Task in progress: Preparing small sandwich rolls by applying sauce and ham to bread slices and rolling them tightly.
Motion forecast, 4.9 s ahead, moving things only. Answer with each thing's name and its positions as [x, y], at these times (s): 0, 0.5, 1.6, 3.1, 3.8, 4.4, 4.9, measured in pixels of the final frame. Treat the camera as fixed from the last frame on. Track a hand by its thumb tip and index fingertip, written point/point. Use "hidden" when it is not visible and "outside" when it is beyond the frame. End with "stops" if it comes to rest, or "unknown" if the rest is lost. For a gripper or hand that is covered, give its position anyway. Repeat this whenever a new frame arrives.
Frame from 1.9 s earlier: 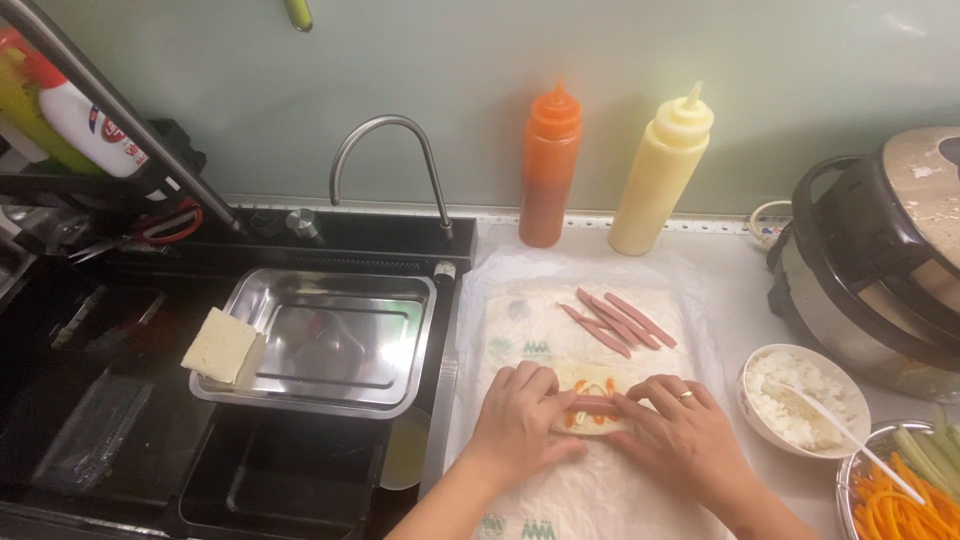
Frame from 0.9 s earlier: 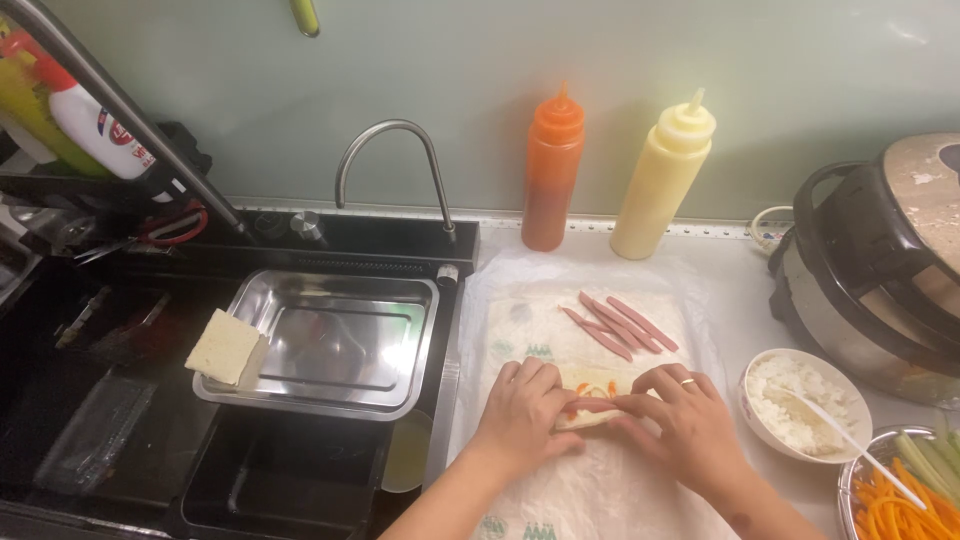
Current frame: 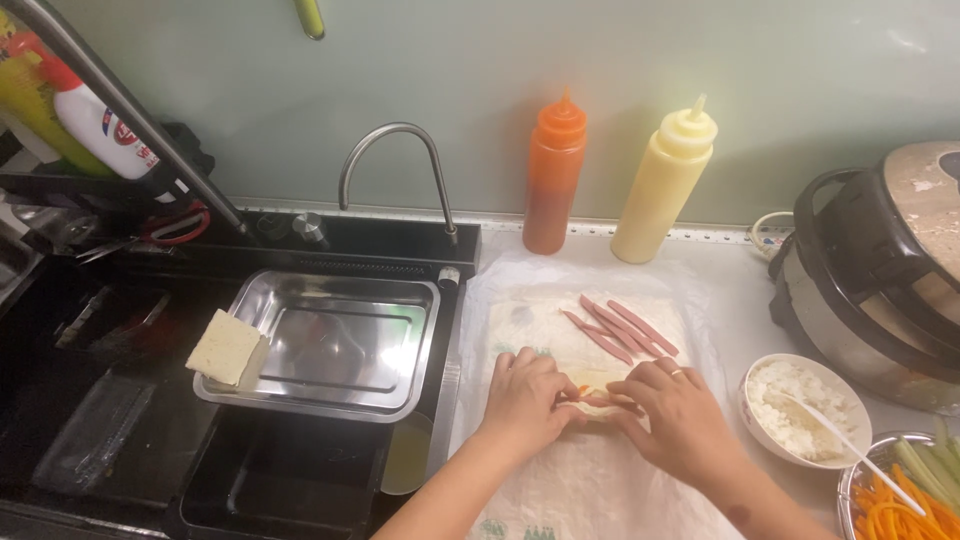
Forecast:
left hand: [582, 420]/[570, 403] [582, 422]/[576, 401] [586, 393]/[578, 389] [574, 403]/[586, 380] stops
right hand: [614, 421]/[610, 394] [608, 418]/[599, 401] [610, 401]/[608, 390] [614, 416]/[603, 372] [625, 411]/[616, 369] [619, 405]/[621, 382] [615, 404]/[609, 377]

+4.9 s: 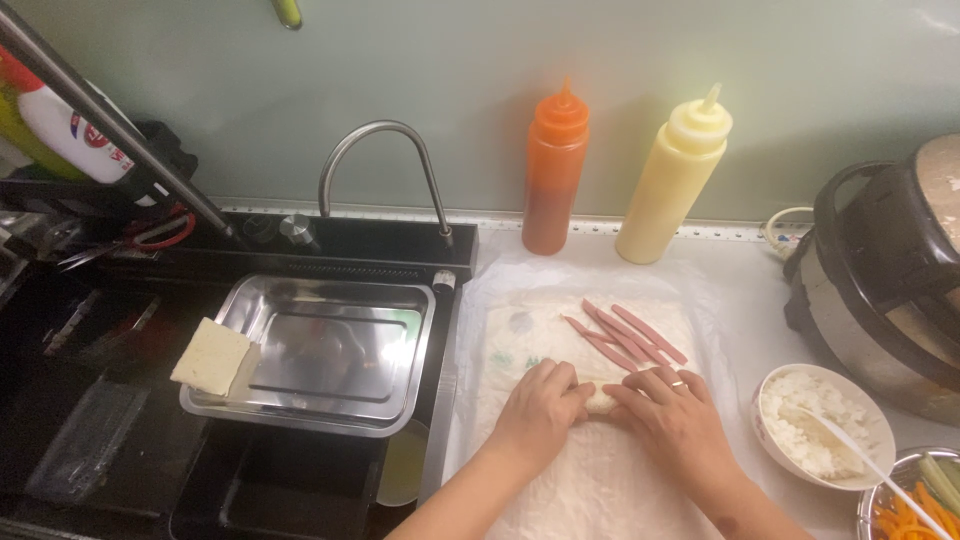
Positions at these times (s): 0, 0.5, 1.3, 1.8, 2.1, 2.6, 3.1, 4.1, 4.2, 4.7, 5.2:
bread slice with ham and sauce filling: [598, 399] [603, 397] [601, 394] [595, 468] [591, 465] [592, 469] [590, 459] [591, 450] [591, 451] [604, 455] [602, 447]
left hand: [580, 411]/[590, 389] [592, 417]/[600, 383] [593, 399]/[598, 384] [568, 499]/[584, 460] [561, 482]/[576, 456] [584, 490]/[585, 462] [577, 474]/[578, 447] [576, 468]/[579, 438] [579, 467]/[581, 439] [583, 475]/[578, 445] [581, 457]/[578, 434]
right hand: [618, 416]/[612, 388] [616, 411]/[607, 383] [615, 410]/[605, 381] [624, 492]/[609, 454] [616, 486]/[606, 455] [608, 494]/[602, 456] [611, 476]/[608, 450] [616, 475]/[604, 436] [614, 477]/[601, 437] outside outside

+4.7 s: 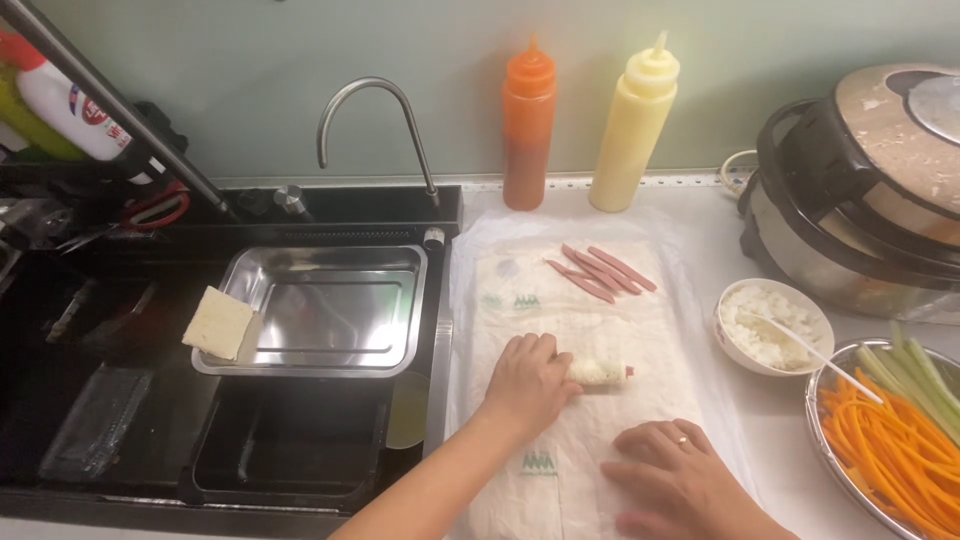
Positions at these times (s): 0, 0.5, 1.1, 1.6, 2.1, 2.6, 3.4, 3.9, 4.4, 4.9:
bread slice with ham and sauce filling: [591, 372] [589, 368] [588, 361] [587, 357] [538, 365] hidden hidden hidden hidden hidden
white plastic sheet with green logos: [582, 368] [582, 368] [582, 368] [584, 356] [599, 329] [583, 313] stops
left hand: [574, 391]/[568, 366] [571, 379]/[567, 360] [569, 372]/[568, 356] [568, 367]/[569, 350] [550, 295]/[551, 272] [596, 407]/[598, 362] [567, 408]/[588, 359] [583, 400]/[578, 351] [562, 387]/[582, 355] [570, 381]/[575, 353]
right hand: [620, 520]/[609, 467] [616, 522]/[595, 480] outside/[604, 492] [601, 527]/[608, 515] [601, 317]/[607, 309] [587, 362]/[559, 329] [603, 413]/[607, 379] [592, 416]/[591, 367] [610, 393]/[597, 358] [621, 399]/[594, 357]

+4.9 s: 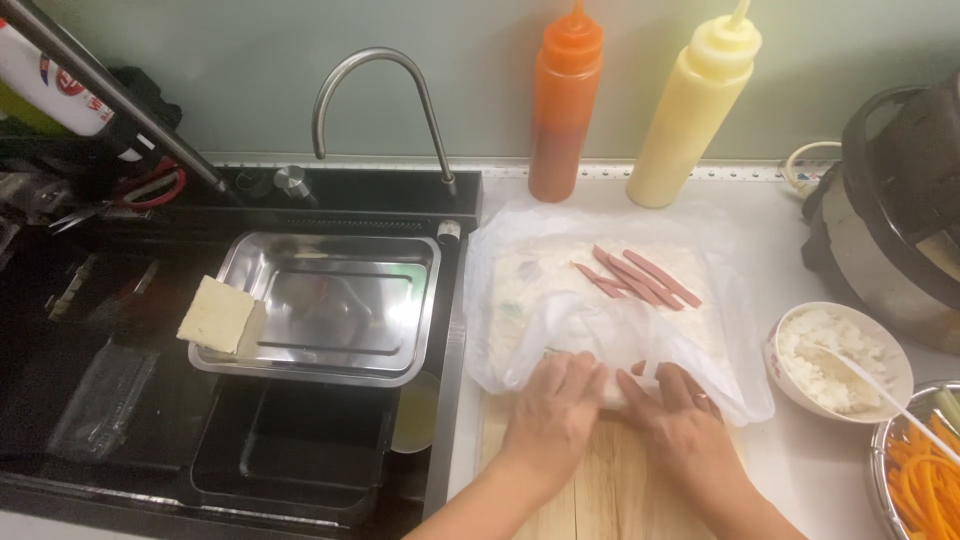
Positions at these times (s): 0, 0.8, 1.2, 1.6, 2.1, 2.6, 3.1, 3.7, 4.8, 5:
white plastic sheet with green logos: [612, 318] [610, 309] [611, 307] [608, 305] [610, 305] [605, 299] stops
left hand: [592, 406]/[600, 375] [589, 393]/[594, 379] [593, 404]/[609, 374] [582, 388]/[596, 364] [577, 391]/[602, 362] [582, 379]/[595, 348] [580, 371]/[596, 346] [583, 368]/[599, 337] [597, 366]/[612, 332] [588, 361]/[607, 329]
right hand: [649, 422]/[621, 374] [641, 413]/[617, 372] [640, 411]/[622, 362] [658, 407]/[621, 361] [649, 406]/[624, 363] [654, 397]/[615, 355] [649, 390]/[614, 350] [649, 388]/[615, 348] [645, 365]/[623, 339] [651, 359]/[626, 333]

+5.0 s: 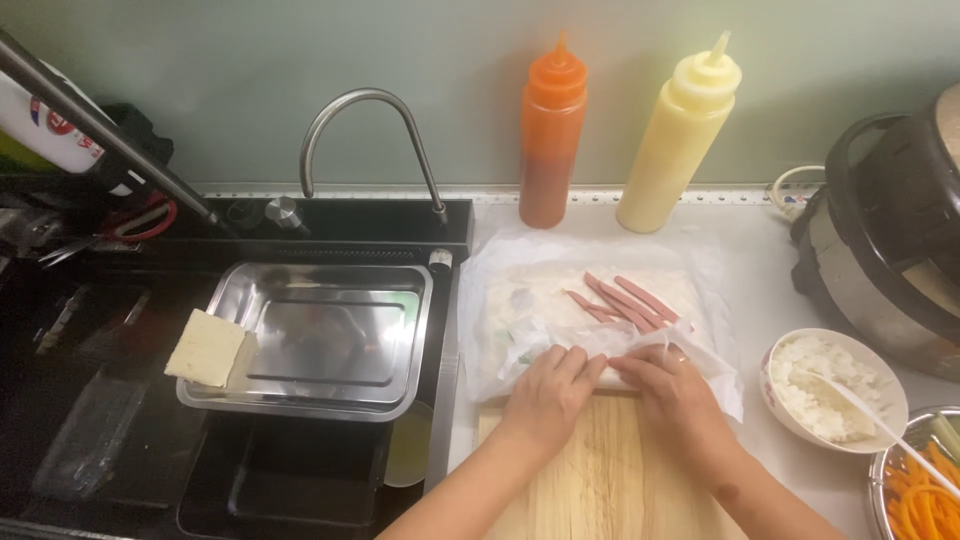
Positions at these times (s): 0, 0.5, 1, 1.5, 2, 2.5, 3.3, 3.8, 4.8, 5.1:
bread slice with ham and sauce filling: hidden hidden hidden [598, 417] [610, 412] [609, 401] [610, 412] [609, 410] hidden hidden
white plastic sheet with green logos: [598, 320] [597, 317] [612, 341] [605, 411] [605, 403] [601, 407] [601, 407] [601, 407] [603, 347] [603, 356]
left hand: [581, 389]/[599, 356] [540, 352]/[517, 282] [492, 396]/[498, 395] [553, 435]/[557, 420] [606, 447]/[608, 401] [593, 422]/[601, 383] [593, 434]/[597, 401] [599, 433]/[597, 400] [559, 385]/[590, 348] [569, 369]/[597, 339]
right hand: [644, 385]/[619, 359] [670, 339]/[688, 281] [753, 369]/[735, 352] [811, 490]/[729, 460] [651, 488]/[634, 468] [639, 405]/[626, 387] [629, 420]/[616, 400] outside [571, 462]/[565, 413] [559, 480]/[565, 428]

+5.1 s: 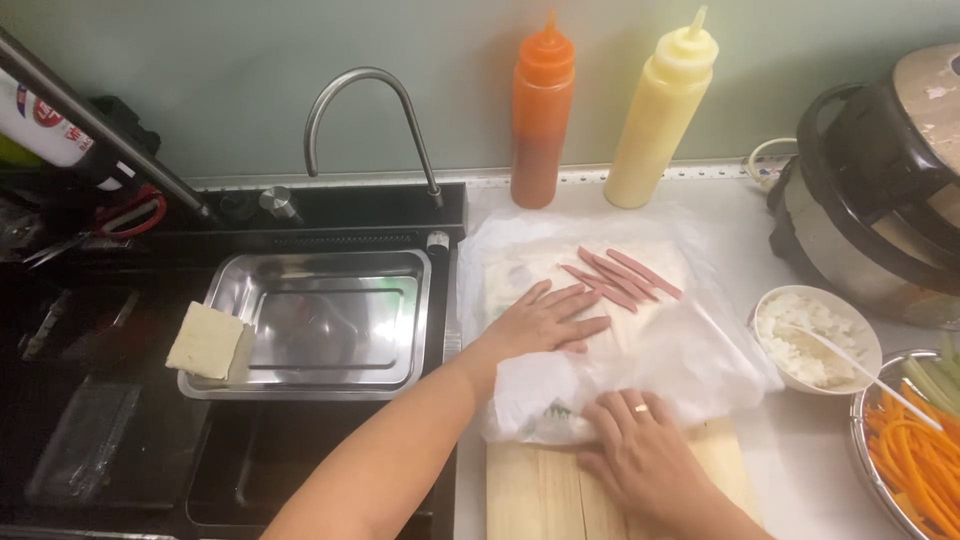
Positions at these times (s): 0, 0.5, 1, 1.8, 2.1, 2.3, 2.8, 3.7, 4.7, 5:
white plastic sheet with green logos: [610, 336] [610, 326] [611, 326] [616, 317] [615, 319] [615, 317] [617, 320] [613, 312] stops
left hand: [580, 350]/[606, 319] [582, 348]/[607, 316] [635, 479]/[654, 435] [619, 429]/[619, 385] [624, 428]/[623, 397] [637, 437]/[633, 390] [639, 428]/[630, 389] [600, 412]/[618, 379] [623, 402]/[617, 384] [613, 406]/[625, 367]
right hand: [580, 456]/[582, 406] [592, 446]/[595, 404] [599, 481]/[588, 422] [634, 430]/[631, 374] [635, 426]/[628, 384] [646, 426]/[640, 374] [668, 431]/[655, 382] [679, 423]/[641, 378] [638, 399]/[628, 371] [647, 391]/[639, 362]

